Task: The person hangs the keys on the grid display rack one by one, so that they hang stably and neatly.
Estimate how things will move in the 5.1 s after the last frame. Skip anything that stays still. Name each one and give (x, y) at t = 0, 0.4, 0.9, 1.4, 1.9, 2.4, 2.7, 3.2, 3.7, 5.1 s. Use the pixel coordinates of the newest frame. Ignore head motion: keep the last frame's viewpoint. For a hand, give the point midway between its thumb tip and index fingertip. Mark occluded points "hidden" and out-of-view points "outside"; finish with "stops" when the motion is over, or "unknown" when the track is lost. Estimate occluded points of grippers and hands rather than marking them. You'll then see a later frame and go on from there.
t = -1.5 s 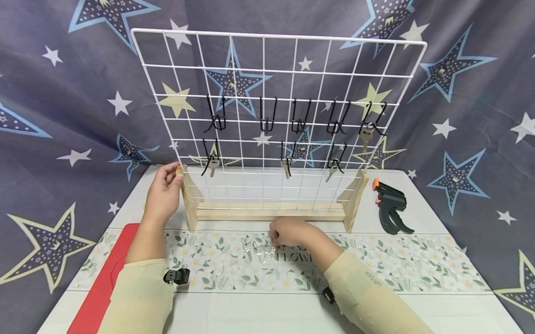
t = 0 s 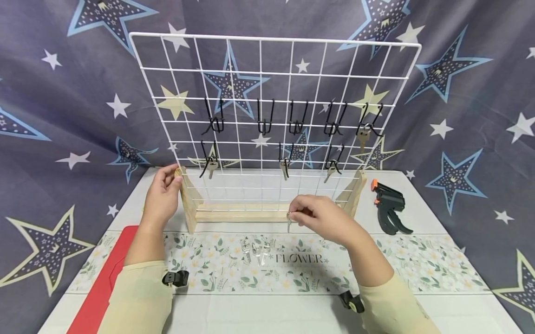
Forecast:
silver key with ring: (289, 223) (306, 210) (330, 183) (339, 161) (340, 147) (337, 144) (335, 141) (332, 139) stops
right hand: (285, 215) (303, 200) (328, 170) (338, 146) (339, 134) (337, 133) (334, 131) (332, 127) (330, 126) (325, 162)

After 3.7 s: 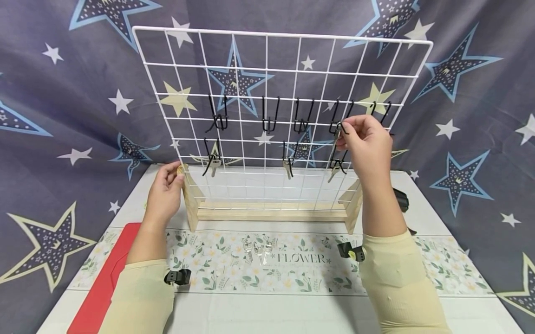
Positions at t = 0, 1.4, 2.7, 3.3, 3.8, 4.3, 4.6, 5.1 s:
right hand: (336, 125) (330, 162) (265, 235) (263, 246) (263, 247) (263, 248) (264, 246) (266, 240)

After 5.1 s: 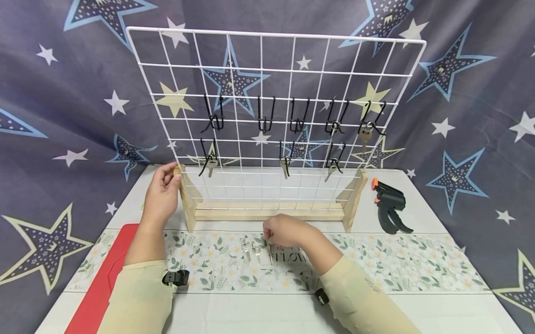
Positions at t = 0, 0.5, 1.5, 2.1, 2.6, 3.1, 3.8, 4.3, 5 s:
silver key with ring: (270, 252) (273, 249) (275, 232) (288, 214) (298, 189) (304, 168) (300, 146) (297, 141) (296, 137)
right hand: (264, 239) (269, 235) (273, 220) (285, 203) (296, 177) (304, 154) (302, 134) (299, 131) (296, 125)

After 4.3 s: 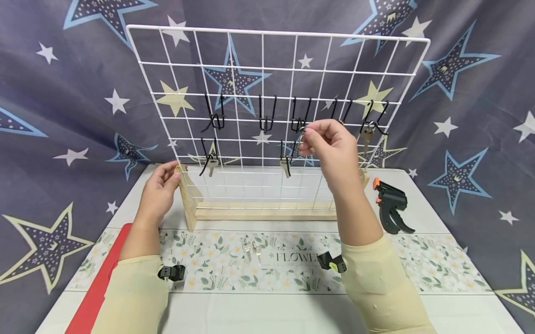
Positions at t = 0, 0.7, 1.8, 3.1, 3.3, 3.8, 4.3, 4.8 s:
right hand: (301, 131) (298, 124) (299, 128) (291, 188) (283, 202) (267, 226) (252, 241) (250, 245)

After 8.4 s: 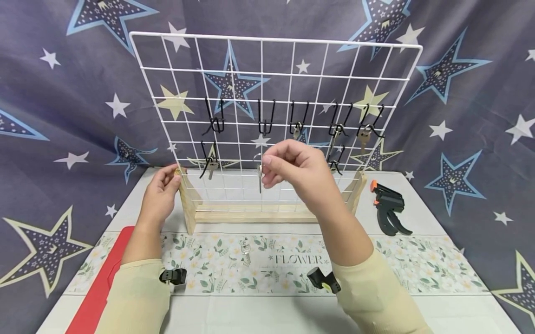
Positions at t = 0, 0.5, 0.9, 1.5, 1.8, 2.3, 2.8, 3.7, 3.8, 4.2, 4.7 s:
silver key with ring: (260, 175) (262, 151) (262, 147) (262, 144) (262, 143) (262, 141) stops
right hand: (260, 162) (264, 141) (263, 138) (262, 135) (261, 133) (262, 129) (263, 128) (264, 131) (264, 133) (261, 137) (258, 139)

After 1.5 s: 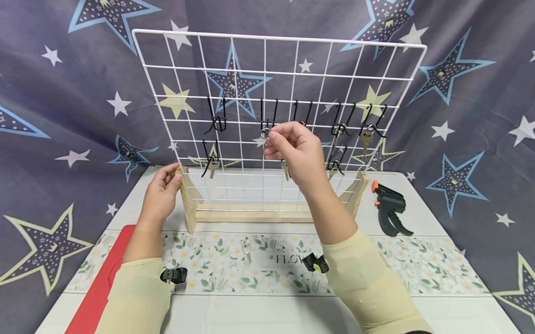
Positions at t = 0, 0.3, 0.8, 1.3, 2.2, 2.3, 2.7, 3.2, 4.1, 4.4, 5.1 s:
right hand: (265, 134) (264, 132) (264, 129) (266, 127) (267, 130) (266, 132) (263, 136) (260, 139) (269, 147) (272, 156) (268, 182)

